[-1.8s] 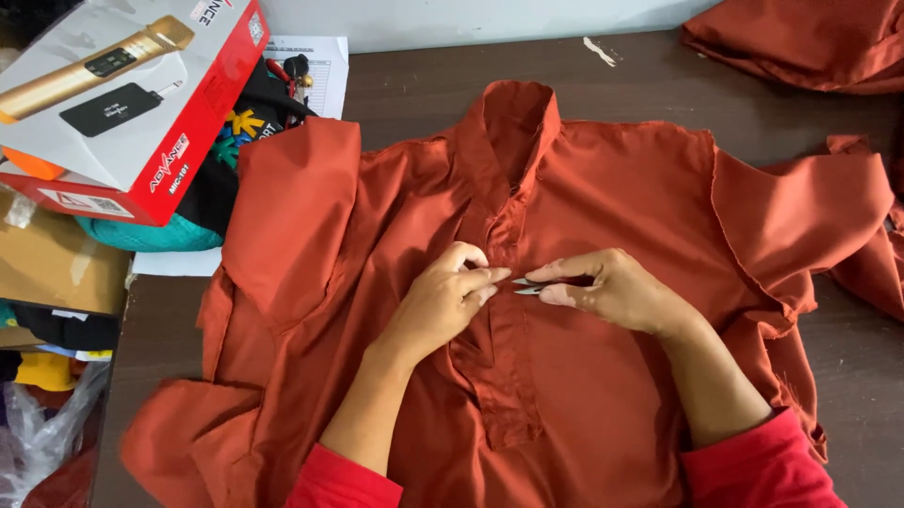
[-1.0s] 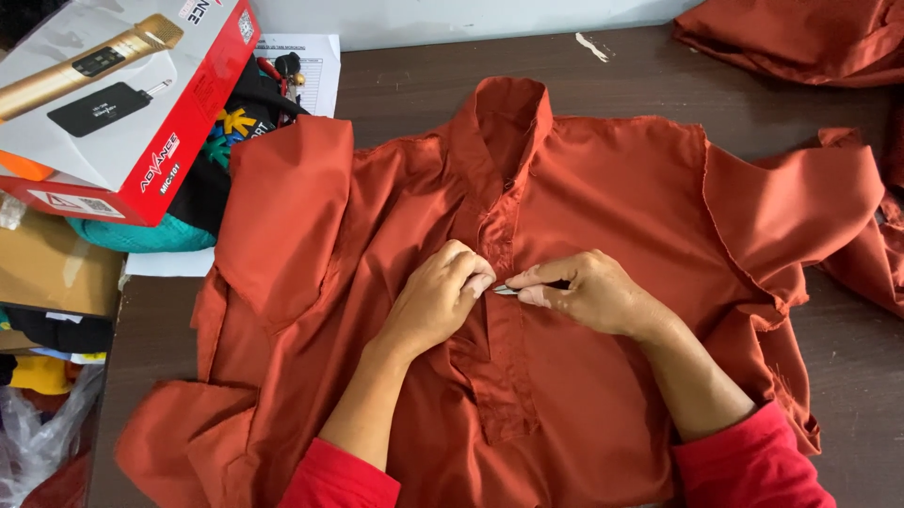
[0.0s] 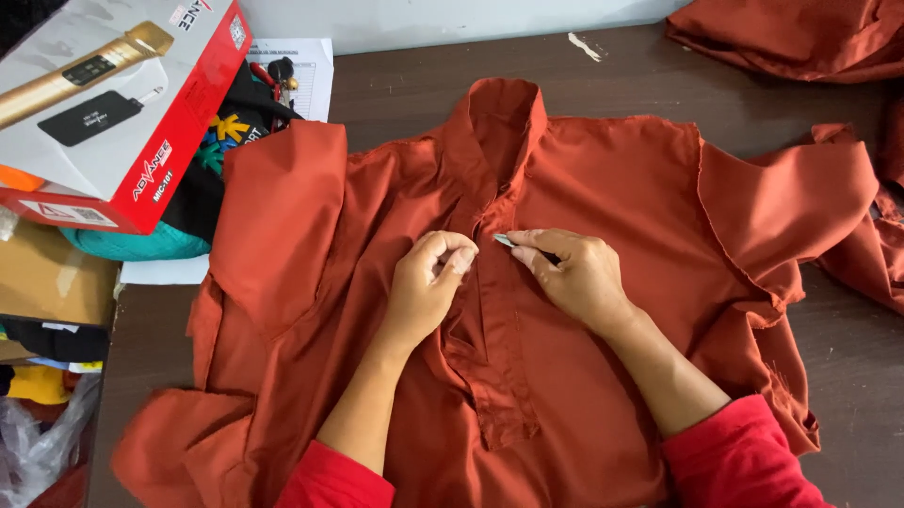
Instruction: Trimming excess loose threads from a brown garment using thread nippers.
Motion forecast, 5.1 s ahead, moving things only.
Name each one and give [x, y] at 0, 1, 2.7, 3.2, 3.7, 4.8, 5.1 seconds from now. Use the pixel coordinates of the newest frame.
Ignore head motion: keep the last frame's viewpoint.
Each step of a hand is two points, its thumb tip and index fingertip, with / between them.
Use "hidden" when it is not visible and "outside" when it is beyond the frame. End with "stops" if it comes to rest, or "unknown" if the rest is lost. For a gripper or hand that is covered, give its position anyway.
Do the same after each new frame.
rust-brown collared shirt: [500, 316] [497, 314] [502, 333] [508, 332] [520, 339] [517, 335] [545, 339]
metal thread nippers: [525, 248] [510, 254] [547, 228] [574, 245] [554, 243] [548, 221] [560, 217]
right hand: [517, 253]/[513, 238] [507, 260]/[500, 247] [540, 234]/[541, 216] [552, 251]/[550, 252] [536, 255]/[536, 262] [512, 229]/[519, 220] [518, 236]/[553, 256]

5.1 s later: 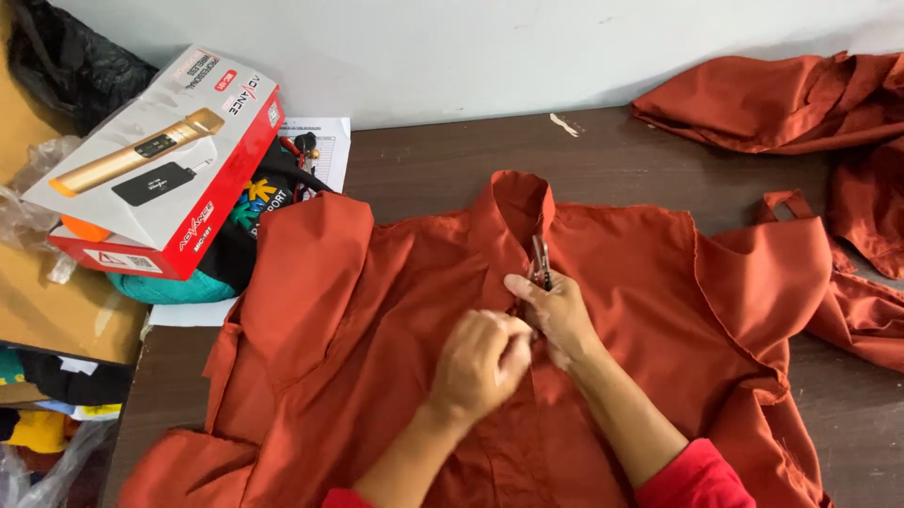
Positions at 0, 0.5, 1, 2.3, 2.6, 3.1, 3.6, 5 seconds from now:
rust-brown collared shirt: [534, 375] [516, 377] [505, 387] stops
metal thread nippers: [542, 264] [534, 277] [514, 304] [518, 342] [515, 337] [525, 354] [528, 336] [523, 347]
left hand: [522, 332]/[524, 329] [480, 309]/[505, 326] [453, 326]/[473, 350] [464, 327]/[494, 344] [473, 331]/[487, 358] [468, 329]/[492, 346] [466, 327]/[484, 347] [479, 331]/[499, 358]
right hand: [507, 280]/[538, 298] [497, 292]/[531, 317] [481, 316]/[503, 349] [511, 349]/[515, 337] [496, 348]/[495, 321] [518, 375]/[517, 369] [514, 341]/[530, 325] [524, 351]/[519, 332]

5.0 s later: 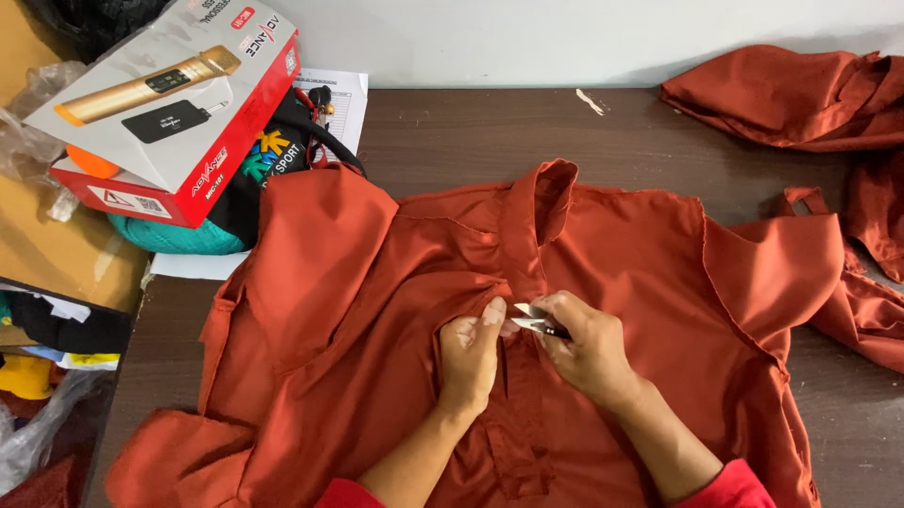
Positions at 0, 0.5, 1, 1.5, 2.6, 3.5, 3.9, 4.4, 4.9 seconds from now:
metal thread nippers: [540, 322] [546, 330] [556, 322] [566, 305] [542, 294] [535, 303] [541, 306] [556, 306] [548, 326]
left hand: [498, 302]/[515, 331] [503, 311]/[515, 337] [499, 301]/[486, 349] [510, 317]/[494, 367] [482, 295]/[492, 308] [495, 301]/[509, 302] [499, 304]/[512, 302] [511, 311]/[519, 303] [492, 295]/[501, 288]
right hand: [540, 325]/[537, 306] [523, 333]/[512, 315] [521, 324]/[533, 333] [530, 318]/[534, 332] [539, 303]/[548, 286] [531, 310]/[539, 295] [535, 308]/[538, 298] [518, 303]/[516, 298] [509, 326]/[519, 310]

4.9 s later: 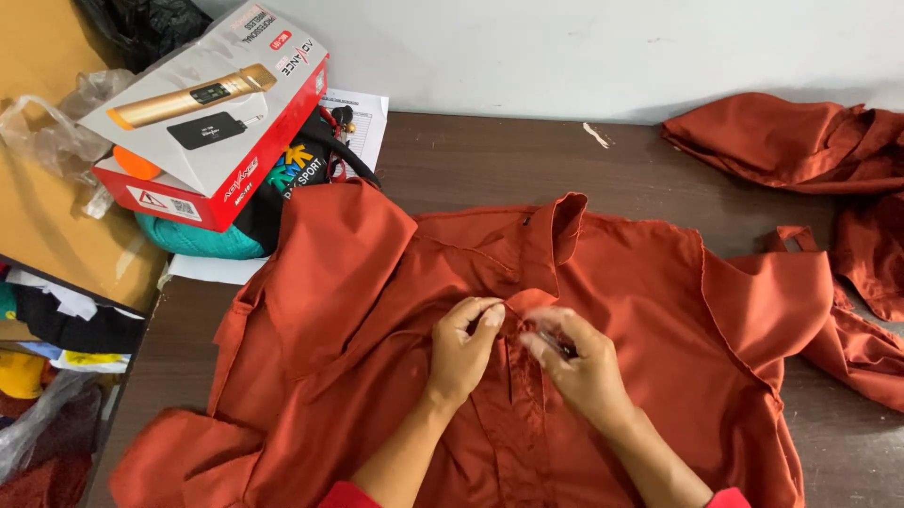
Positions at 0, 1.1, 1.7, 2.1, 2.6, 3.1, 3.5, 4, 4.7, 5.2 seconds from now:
rust-brown collared shirt: [517, 378] [498, 374] [491, 377] [494, 378] [488, 382] [491, 386] [496, 385] [516, 379] [521, 370] [571, 370]
metal thread nippers: [555, 343] [548, 375] outside [566, 434] outside outside [535, 458] [543, 488] [578, 402] [722, 437]
left hand: [502, 311]/[510, 305] [466, 287]/[469, 278] [463, 293]/[473, 287] [467, 293]/[475, 286] [466, 296]/[474, 287] [454, 290]/[466, 284] [450, 284]/[460, 292] [404, 279]/[409, 260] [495, 296]/[501, 288] [470, 303]/[459, 312]
right hand: [517, 342]/[528, 326] [540, 392]/[545, 390] outside [573, 440]/[560, 428] outside outside [520, 472]/[529, 438] [526, 488]/[523, 470] [548, 399]/[556, 417] [648, 370]/[652, 372]

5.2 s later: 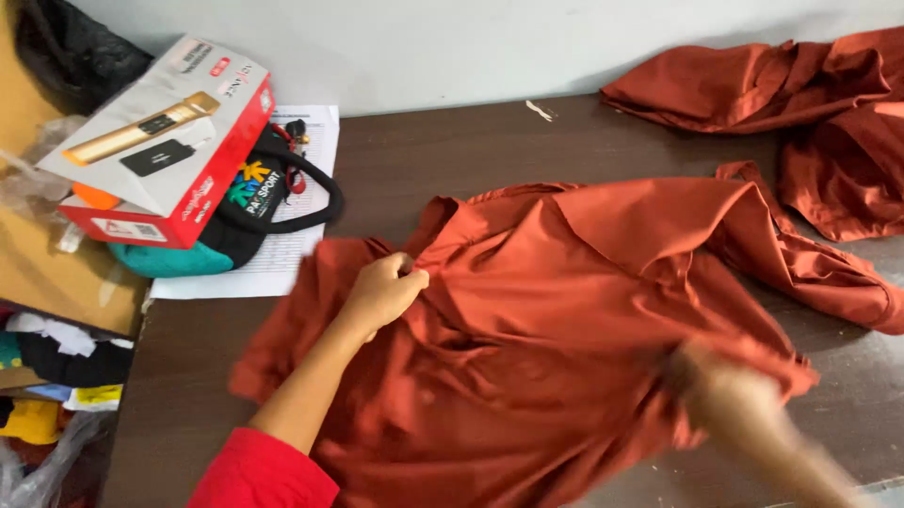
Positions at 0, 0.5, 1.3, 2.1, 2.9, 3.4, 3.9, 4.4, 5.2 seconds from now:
rust-brown collared shirt: [537, 332] [501, 197] [468, 232] [477, 249] [490, 257] [487, 255] [497, 256] [499, 257] [490, 252]
metal thread nippers: [682, 370] hidden hidden outside outside [584, 466] [596, 474] [586, 493] [557, 484]
left hand: [419, 278]/[411, 289] [489, 430]/[468, 366] [373, 337]/[368, 324] [500, 481]/[510, 446] [542, 490]/[511, 449] [471, 447]/[467, 448] [566, 498]/[581, 459] [534, 466]/[539, 457] [525, 468]/[534, 460]
right hand: [609, 320]/[613, 321] outside/[533, 18] [634, 416]/[657, 423] outside/[558, 498] outside/[654, 475] [580, 469]/[583, 480] [563, 484]/outside [569, 503]/[577, 479] [552, 492]/[560, 475]

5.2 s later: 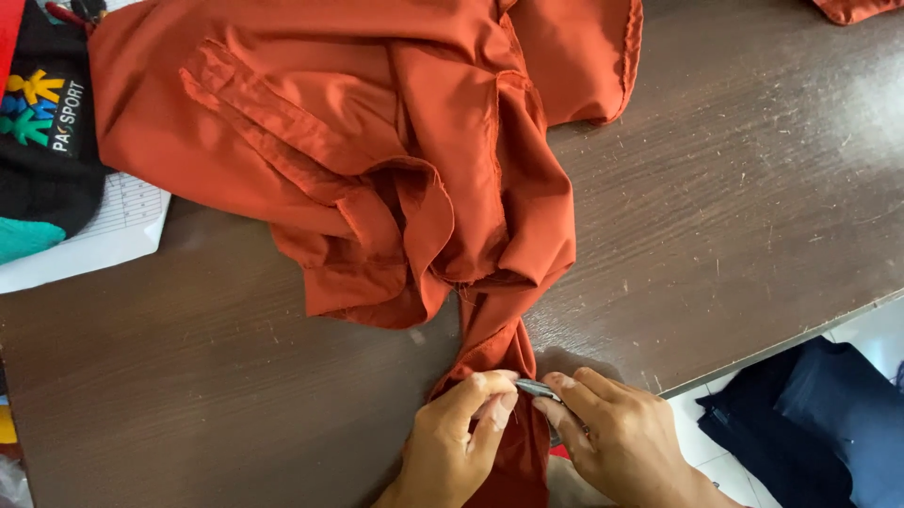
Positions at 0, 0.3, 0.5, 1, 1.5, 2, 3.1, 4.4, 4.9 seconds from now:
rust-brown collared shirt: [403, 141] [398, 139] [390, 135] [375, 116] [375, 116] [383, 43] [397, 20] [356, 28] [379, 34]
metal thread nippers: [545, 392] [557, 357] [556, 348] [620, 326] [515, 368] hidden [501, 127] [317, 170] [303, 184]
left hand: [505, 397]/[514, 385] [489, 352]/[496, 349] [472, 292]/[476, 287] [404, 391]/[399, 453] [339, 271]/[351, 261] [346, 196]/[348, 170] [292, 191]/[295, 181] [277, 184]/[269, 178] [286, 187]/[300, 174]
right hand: [541, 403]/[547, 382] [546, 373]/[544, 371] [539, 357]/[537, 351] [616, 344]/[599, 327] [514, 366]/[478, 343] [554, 133]/[557, 127] [474, 131]/[462, 135] [321, 188]/[309, 154] [318, 193]/[286, 172]

